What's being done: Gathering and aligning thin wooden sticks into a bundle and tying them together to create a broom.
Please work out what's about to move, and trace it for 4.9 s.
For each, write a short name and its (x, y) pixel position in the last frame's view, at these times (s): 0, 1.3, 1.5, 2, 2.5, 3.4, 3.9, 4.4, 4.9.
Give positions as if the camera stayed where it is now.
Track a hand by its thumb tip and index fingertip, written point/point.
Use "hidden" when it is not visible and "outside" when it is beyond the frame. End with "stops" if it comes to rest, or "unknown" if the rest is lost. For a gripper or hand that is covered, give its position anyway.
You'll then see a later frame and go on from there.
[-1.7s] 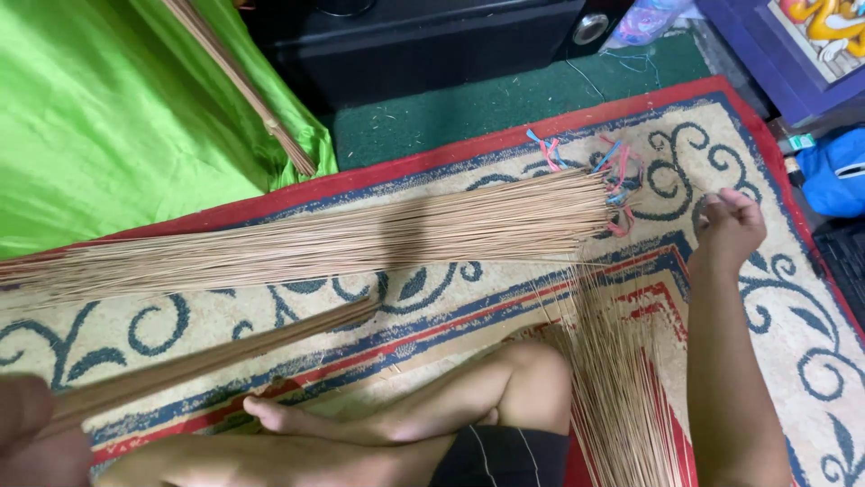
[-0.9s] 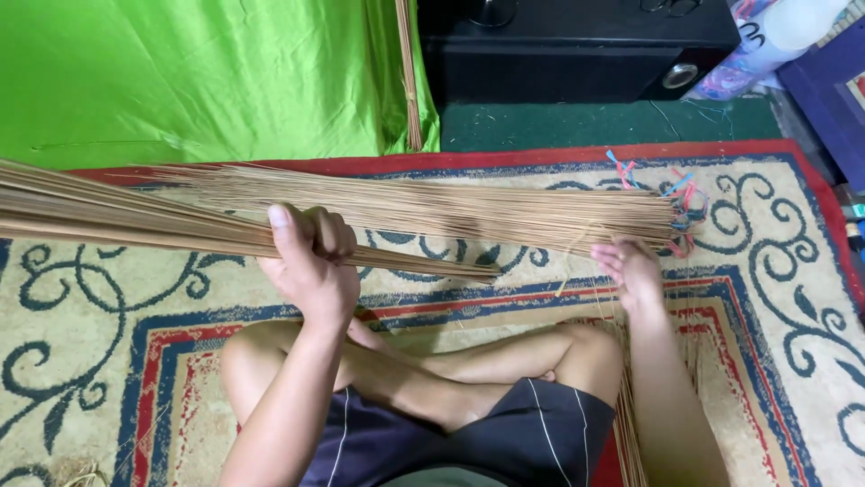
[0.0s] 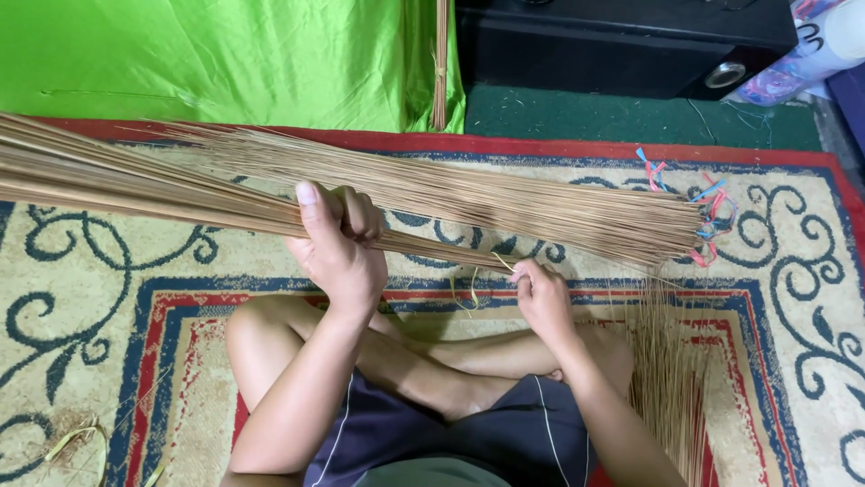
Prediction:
small bundle of thin wooden sticks: (243, 210) (246, 200) (244, 189) (254, 233) (299, 243) (321, 238) stops
yellow tying strip: (481, 275) (457, 290) (462, 299) (565, 282) (535, 276) (513, 299) (500, 311) (484, 287) (483, 290)
left hand: (304, 187)/(333, 234) (319, 182)/(351, 233) (320, 178)/(354, 230) (287, 215)/(306, 236) (410, 269)/(397, 281) (503, 295)/(501, 292) (489, 289)/(490, 300) (475, 287)/(472, 291) (468, 290)/(466, 292)
right hand: (522, 276)/(513, 277) (477, 284)/(485, 257) (476, 277)/(486, 263) (493, 279)/(491, 274) (478, 287)/(479, 286) (476, 284)/(481, 284) (488, 279)/(484, 272) (490, 280)/(489, 279) (496, 285)/(494, 283)

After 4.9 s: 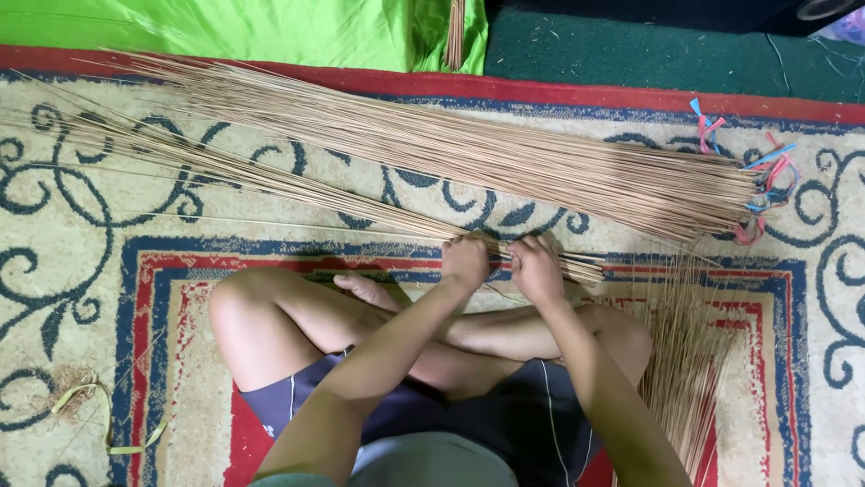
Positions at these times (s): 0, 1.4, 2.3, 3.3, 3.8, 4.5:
left hand: (481, 260)/(479, 260) (498, 267)/(496, 263) (497, 253)/(498, 251) (496, 263)/(498, 262) (502, 263)/(502, 258) (500, 254)/(501, 255)

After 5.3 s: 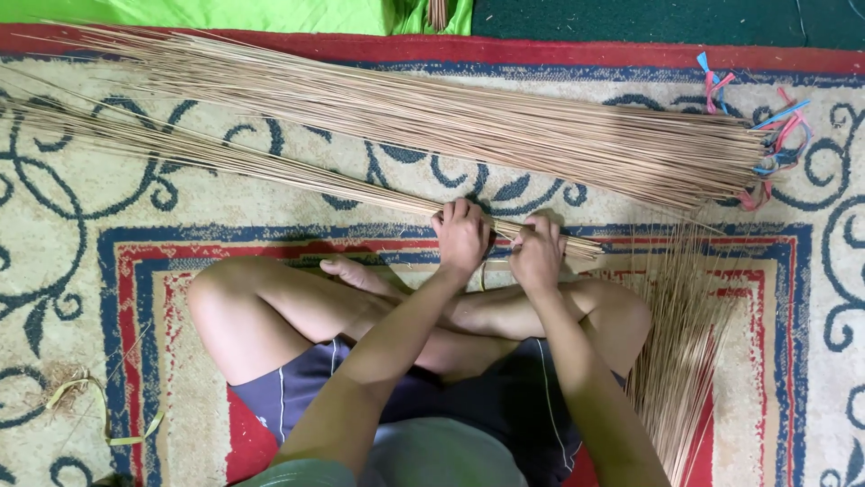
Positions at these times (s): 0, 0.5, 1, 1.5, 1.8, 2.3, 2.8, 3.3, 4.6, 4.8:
small bundle of thin wooden sticks: (322, 180) (323, 178) (318, 177) (316, 179) (316, 178) (318, 185) (313, 181) (311, 181) (299, 180) (301, 183)
yellow tying strip: (496, 249) (506, 244) (504, 237) (498, 226) (498, 227) (499, 228) (502, 231) (493, 239) stops
left hand: (481, 224)/(477, 218) (487, 231)/(484, 231) (496, 248)/(493, 241) (489, 252)/(483, 251) (485, 249)/(479, 237) (487, 257)/(481, 251) (482, 247)/(478, 247) (481, 249)/(478, 251) (491, 237)/(488, 238) (473, 216)/(487, 223)
right hand: (516, 246)/(518, 248) (520, 223)/(520, 218) (507, 214)/(503, 212) (510, 211)/(504, 208) (510, 217)/(505, 214) (507, 214)/(504, 214) (521, 228)/(515, 224) (508, 242)/(503, 238) (496, 238)/(485, 231) (495, 234)/(490, 231)

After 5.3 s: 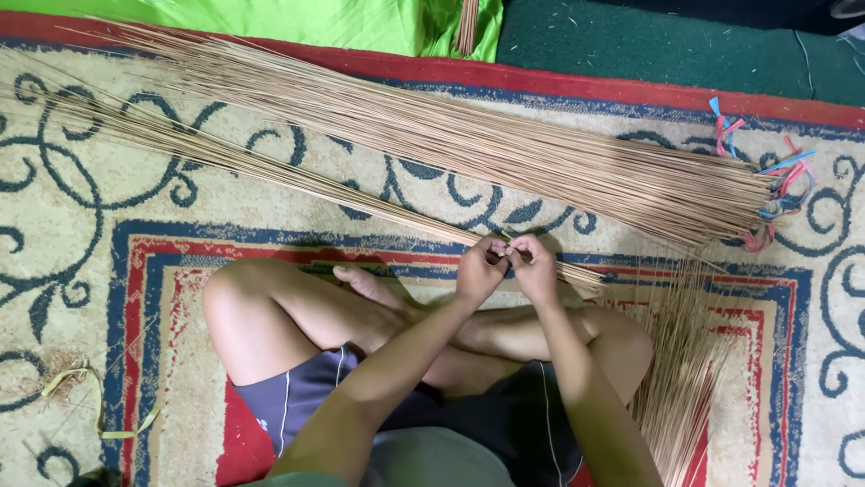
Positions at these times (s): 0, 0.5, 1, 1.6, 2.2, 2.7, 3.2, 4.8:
small bundle of thin wooden sticks: (324, 191) (326, 187) (324, 186) (327, 185) (322, 181) (286, 196) (199, 209) outside
yellow tying strip: (507, 249) (513, 256) (508, 256) (515, 251) (512, 259) (502, 265) (497, 261) (540, 164)
left hand: (510, 256)/(506, 245) (502, 254)/(507, 252) (502, 254)/(509, 256) (491, 247)/(496, 247) (397, 188)/(368, 208) (360, 191)/(370, 215) (259, 194)/(273, 230) unknown
right hand: (508, 251)/(511, 246) (511, 257)/(509, 247) (510, 263)/(514, 260) (532, 262)/(528, 255) (508, 269)/(513, 251) (506, 271)/(513, 255) (487, 251)/(495, 259) (618, 71)/(615, 62)

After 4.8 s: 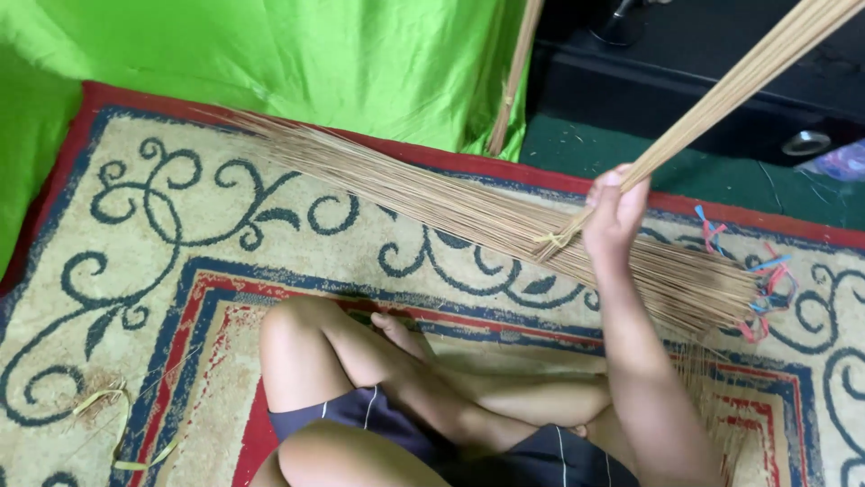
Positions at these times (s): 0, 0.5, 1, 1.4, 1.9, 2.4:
small bundle of thin wooden sticks: (750, 74) (647, 36) outside outside stops
yellow tying strip: (554, 241) (547, 157) (528, 124) (514, 127) stops
right hand: (612, 176)/(609, 169) (612, 73)/(608, 73) (569, 36)/(567, 42) (543, 47)/(540, 50) (531, 50)/(556, 27) (538, 54)/(574, 17)

